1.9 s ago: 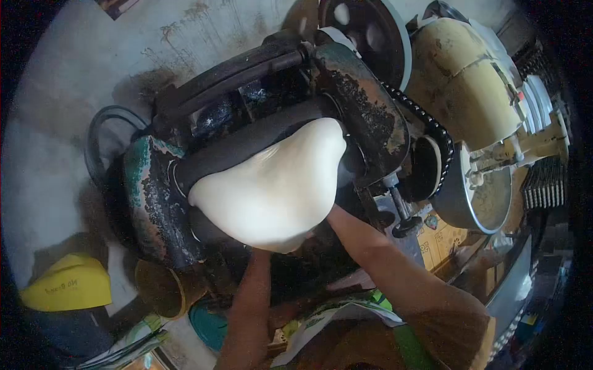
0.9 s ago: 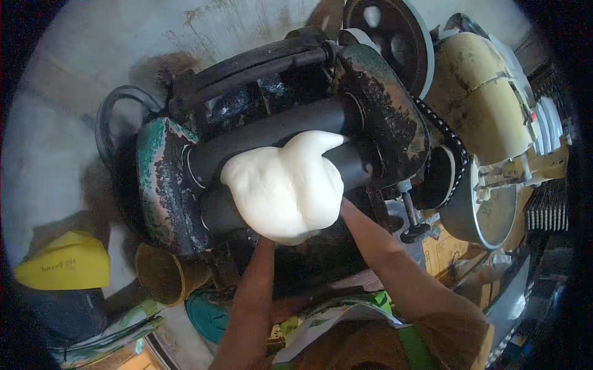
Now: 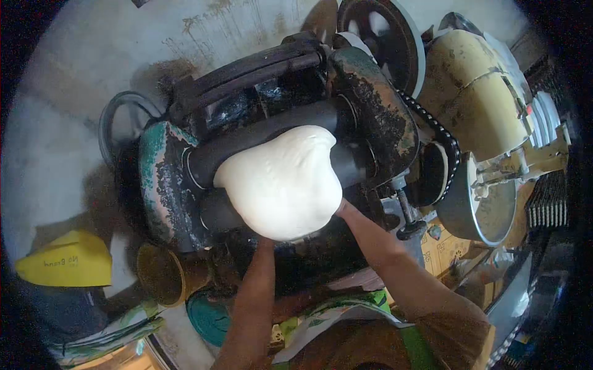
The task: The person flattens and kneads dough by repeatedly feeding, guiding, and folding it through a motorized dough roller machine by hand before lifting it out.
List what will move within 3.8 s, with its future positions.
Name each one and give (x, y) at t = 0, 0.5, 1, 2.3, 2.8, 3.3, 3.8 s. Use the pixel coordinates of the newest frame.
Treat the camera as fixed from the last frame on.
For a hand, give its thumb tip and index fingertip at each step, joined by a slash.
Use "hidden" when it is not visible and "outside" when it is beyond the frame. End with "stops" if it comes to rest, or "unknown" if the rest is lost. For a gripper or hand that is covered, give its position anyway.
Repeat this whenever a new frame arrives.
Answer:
white dough: (282, 183) (279, 181) (287, 204) (280, 186) (280, 182) (281, 171) (290, 218)
left hand: (256, 211)/(266, 200) (255, 218)/(266, 203) (263, 229)/(274, 219) (259, 217)/(270, 205) (258, 210)/(274, 197) (273, 196)/(287, 190) (276, 247)/(285, 235)
right hand: (316, 194)/(309, 189) (312, 193)/(307, 184) (317, 222)/(309, 217) (309, 201)/(300, 199) (308, 204)/(302, 200) (306, 202)/(305, 197) (323, 237)/(311, 235)

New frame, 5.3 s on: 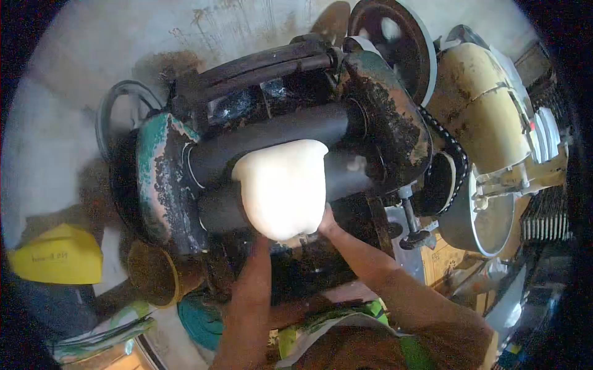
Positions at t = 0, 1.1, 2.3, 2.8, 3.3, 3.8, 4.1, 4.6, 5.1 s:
white dough: (283, 188) (287, 196) (288, 185) (285, 186) (290, 196) (288, 199) (298, 228) (311, 246) (284, 208)
right hand: (305, 208)/(306, 201) (315, 189)/(310, 181) (326, 214)/(322, 210) (303, 229)/(297, 213) (298, 236)/(291, 227) (298, 218)/(297, 203) (308, 201)/(308, 190) (333, 277)/(329, 268) (267, 216)/(276, 175)

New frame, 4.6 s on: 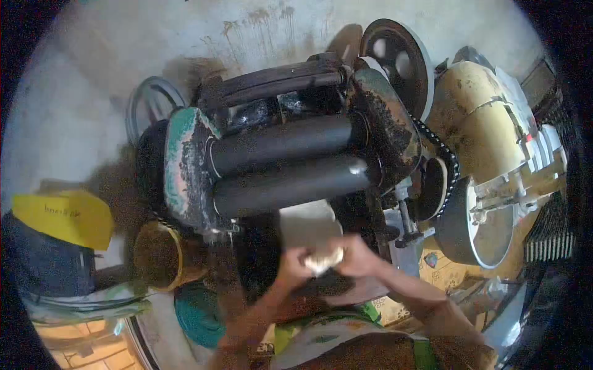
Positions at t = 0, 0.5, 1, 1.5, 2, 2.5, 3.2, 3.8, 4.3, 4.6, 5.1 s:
white dough: (312, 233) (292, 188) (286, 173) (300, 184) (299, 192) (297, 188) (311, 233) (273, 177) (273, 160) (283, 165) (287, 168)
left hand: (321, 263)/(320, 249) (238, 263)/(211, 249) (263, 270)/(259, 265) (268, 216)/(265, 208) (273, 215)/(284, 208) (267, 215)/(284, 209) (265, 232)/(298, 220) (292, 254)/(284, 243) (286, 217)/(292, 212) (270, 196)/(281, 186) (263, 186)/(273, 177)
right hand: (330, 264)/(327, 254) (277, 195)/(287, 159) (322, 165)/(327, 144) (333, 189)/(324, 191) (332, 217)/(322, 218) (325, 207)/(313, 206) (344, 231)/(322, 224) (265, 149)/(274, 111) (269, 120)/(271, 97) (263, 116)/(269, 97) (256, 123)/(263, 127)

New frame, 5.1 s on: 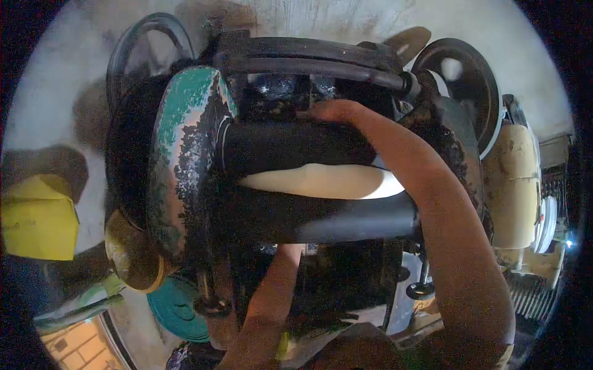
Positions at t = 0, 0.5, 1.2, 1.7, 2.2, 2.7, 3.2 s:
white dough: (320, 182) (279, 189) (297, 118) (321, 125) (350, 163) (329, 152) (355, 241)
left hand: (283, 199)/(297, 188) (296, 192)/(309, 182) (255, 289)/(253, 276) (230, 308)/(216, 296) (300, 269)/(299, 249) (300, 205)/(316, 195) (326, 310)/(331, 297)
right hand: (296, 113)/(299, 116) (303, 133)/(301, 138) (304, 115)/(307, 118) (305, 109)/(317, 104) (346, 199)/(348, 158) (406, 303)/(437, 292) (407, 293)/(376, 289)

